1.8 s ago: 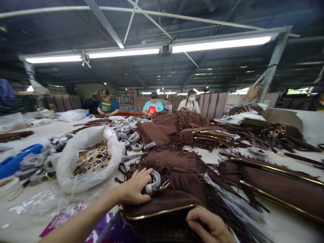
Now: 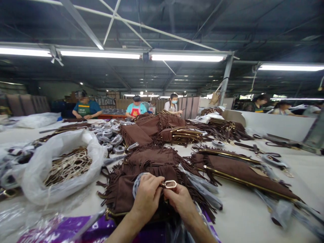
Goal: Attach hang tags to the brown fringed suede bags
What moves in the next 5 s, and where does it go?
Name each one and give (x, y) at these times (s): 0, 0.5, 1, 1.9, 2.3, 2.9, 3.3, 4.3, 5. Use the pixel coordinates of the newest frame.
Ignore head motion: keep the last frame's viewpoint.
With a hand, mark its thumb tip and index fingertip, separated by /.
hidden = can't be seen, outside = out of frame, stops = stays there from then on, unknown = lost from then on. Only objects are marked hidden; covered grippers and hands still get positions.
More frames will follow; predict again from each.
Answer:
brown fringed suede bag: (142, 191) (141, 191) (140, 191) (142, 191) (142, 192) (141, 197) (143, 194) (139, 206) (132, 207)
coiled plastic-wrapped strap with gold clasp: (142, 184) (138, 186) (138, 190) (139, 192) (139, 192) (138, 192) (140, 222) hidden hidden
left hand: (159, 186)/(165, 183) (157, 184)/(156, 190) (164, 193)/(161, 195) (165, 197)/(167, 206) (163, 203)/(164, 212) (133, 217)/(132, 219) (134, 183)/(132, 191) (93, 220)/(99, 222) (90, 240)/(96, 241)
right hand: (164, 191)/(165, 195) (168, 202)/(168, 196) (173, 197)/(170, 192) (168, 196)/(167, 203) (167, 200)/(168, 216) (145, 189)/(143, 183) (157, 228)/(146, 221) outside outside

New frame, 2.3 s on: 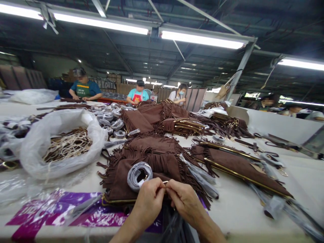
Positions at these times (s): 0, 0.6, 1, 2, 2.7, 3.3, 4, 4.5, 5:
brown fringed suede bag: (144, 177) (142, 181) (145, 179) (140, 189) (134, 191) (142, 186) (139, 187) (185, 166) (218, 151)
coiled plastic-wrapped strap with gold clasp: (140, 176) (139, 175) (142, 205) hidden hidden hidden hidden hidden hidden
left hand: (163, 188)/(165, 196) (132, 197)/(132, 199) (136, 168)/(133, 175) (93, 197)/(100, 199) (91, 216)/(97, 216) (99, 209)/(95, 218) unknown
right hand: (168, 186)/(168, 200) (146, 174)/(144, 168) (159, 212)/(148, 205) outside/(112, 241) (92, 233)/(96, 226) (108, 227)/(109, 217) (157, 207)/(149, 186) unknown

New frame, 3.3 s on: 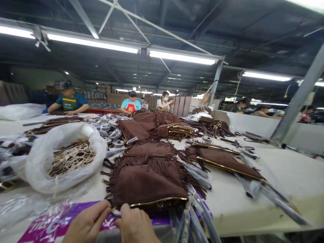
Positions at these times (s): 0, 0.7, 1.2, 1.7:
brown fringed suede bag: (149, 184) (147, 185) (182, 164) (206, 149)
right hand: (121, 228)/(120, 219) (163, 202)/(154, 185) unknown

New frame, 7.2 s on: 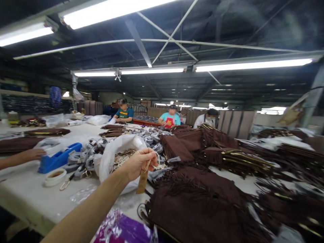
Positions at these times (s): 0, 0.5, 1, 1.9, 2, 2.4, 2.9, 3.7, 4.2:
brown fringed suede bag: (195, 206) (195, 206) (195, 206) (196, 217) (196, 218) (193, 217) (193, 218) (193, 218) (193, 215)
kraft hang tag with string: (143, 181) outside hidden hidden hidden hidden hidden hidden hidden
left hand: (157, 155)/(153, 159) outside outside outside outside outside outside outside (261, 240)/outside

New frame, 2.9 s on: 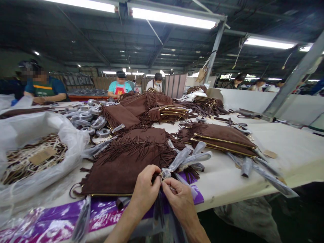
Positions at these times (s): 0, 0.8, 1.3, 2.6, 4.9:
left hand: (157, 177)/(162, 176) (161, 175)/(164, 180) (162, 162)/(160, 168) (160, 173)/(158, 173) (63, 196)/(73, 180)
right hand: (163, 182)/(161, 190) (165, 180)/(161, 187) (167, 174)/(162, 176) (168, 176)/(168, 176) (91, 190)/(86, 195)

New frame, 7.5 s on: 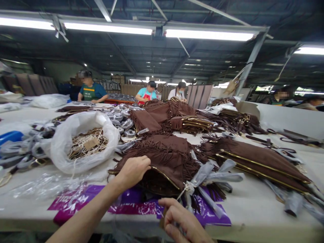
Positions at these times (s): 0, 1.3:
kraft hang tag with string: (165, 219) (182, 190)
left hand: (149, 166)/(147, 169) (171, 169)/(178, 166)
right hand: (166, 225)/(166, 233) (176, 160)/(181, 166)

